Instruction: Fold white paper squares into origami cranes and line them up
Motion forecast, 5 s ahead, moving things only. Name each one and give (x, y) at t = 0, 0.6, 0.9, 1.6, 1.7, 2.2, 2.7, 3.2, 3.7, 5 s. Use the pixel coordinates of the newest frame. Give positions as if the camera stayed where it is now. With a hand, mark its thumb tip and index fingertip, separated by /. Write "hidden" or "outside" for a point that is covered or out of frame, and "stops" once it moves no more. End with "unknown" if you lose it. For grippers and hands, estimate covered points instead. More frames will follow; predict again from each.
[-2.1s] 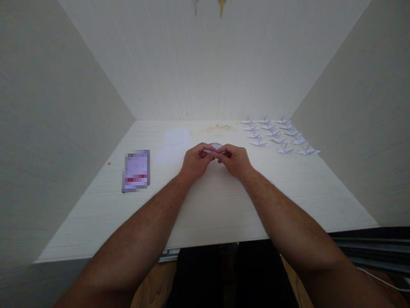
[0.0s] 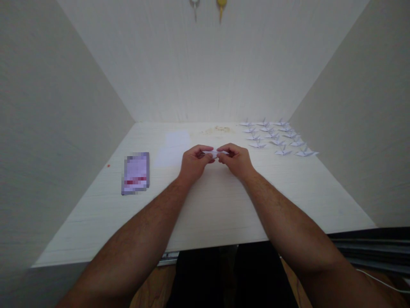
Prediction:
left hand: (215, 155)/(213, 150) (214, 154)/(208, 153) (213, 154)/(208, 147) (215, 153)/(211, 155) (215, 154)/(211, 155) (214, 153)/(211, 155) (215, 154)/(211, 155) (215, 154)/(212, 157) stops

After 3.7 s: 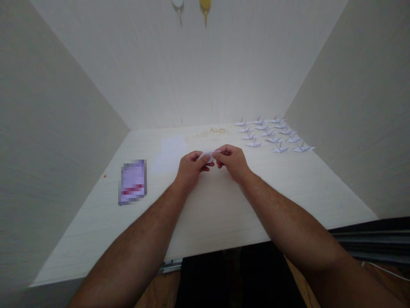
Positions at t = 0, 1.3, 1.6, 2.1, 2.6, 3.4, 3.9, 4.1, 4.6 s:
left hand: (211, 155)/(208, 158) (211, 156)/(209, 161) (212, 158)/(208, 163) (211, 157)/(207, 162) (213, 159)/(209, 165) (215, 162)/(210, 166) (216, 163)/(212, 166) (215, 162)/(212, 165) (213, 160)/(210, 165)
right hand: (211, 154)/(216, 155) (213, 153)/(218, 160) (211, 156)/(218, 162) (209, 161)/(217, 164) (213, 156)/(219, 158) stops

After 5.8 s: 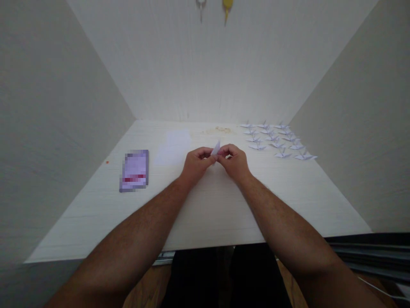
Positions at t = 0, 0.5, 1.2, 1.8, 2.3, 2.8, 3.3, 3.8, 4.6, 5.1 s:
partly folded white paper crane: (216, 151) (213, 155) (213, 156) (214, 157) (212, 156) (214, 155) (214, 157) (214, 160) stops
left hand: (218, 157)/(217, 154) (217, 155)/(215, 154) (199, 149)/(197, 145) (184, 145)/(178, 136) (215, 159)/(214, 153) (215, 157)/(214, 152) (216, 159)/(216, 153) stops

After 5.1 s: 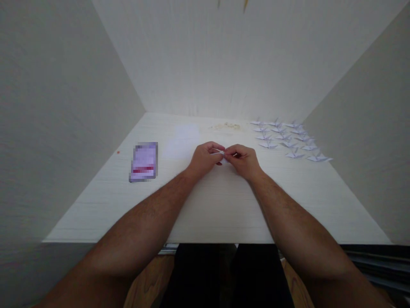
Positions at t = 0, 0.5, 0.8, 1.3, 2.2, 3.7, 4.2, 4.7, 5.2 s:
left hand: (225, 157)/(225, 151) (223, 157)/(225, 151) (223, 159)/(226, 150) (223, 159)/(225, 149) (223, 153)/(222, 143) (221, 152)/(219, 143) (222, 151)/(216, 142) (223, 153)/(221, 145) (224, 154)/(219, 146)

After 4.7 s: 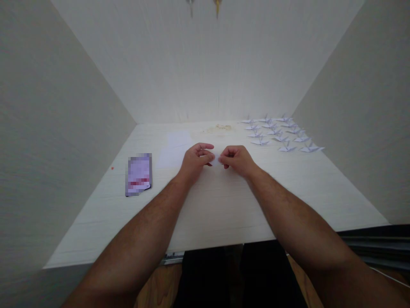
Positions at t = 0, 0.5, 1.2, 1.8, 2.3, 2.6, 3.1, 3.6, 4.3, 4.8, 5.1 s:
partly folded white paper crane: (216, 159) (217, 159) (217, 150) (214, 153) (214, 154) (214, 154) (215, 155) (214, 155) (215, 156) (216, 161) (216, 160)
left hand: (216, 157)/(213, 149) (217, 157)/(211, 150) (215, 156)/(214, 148) (218, 155)/(215, 158) (217, 155)/(214, 160) (217, 155)/(214, 162) (214, 150)/(209, 142) (218, 155)/(214, 155) stops
right hand: (218, 159)/(222, 161) (218, 158)/(221, 161) (219, 152)/(224, 147) (220, 152)/(219, 152) (221, 153)/(220, 155) stops

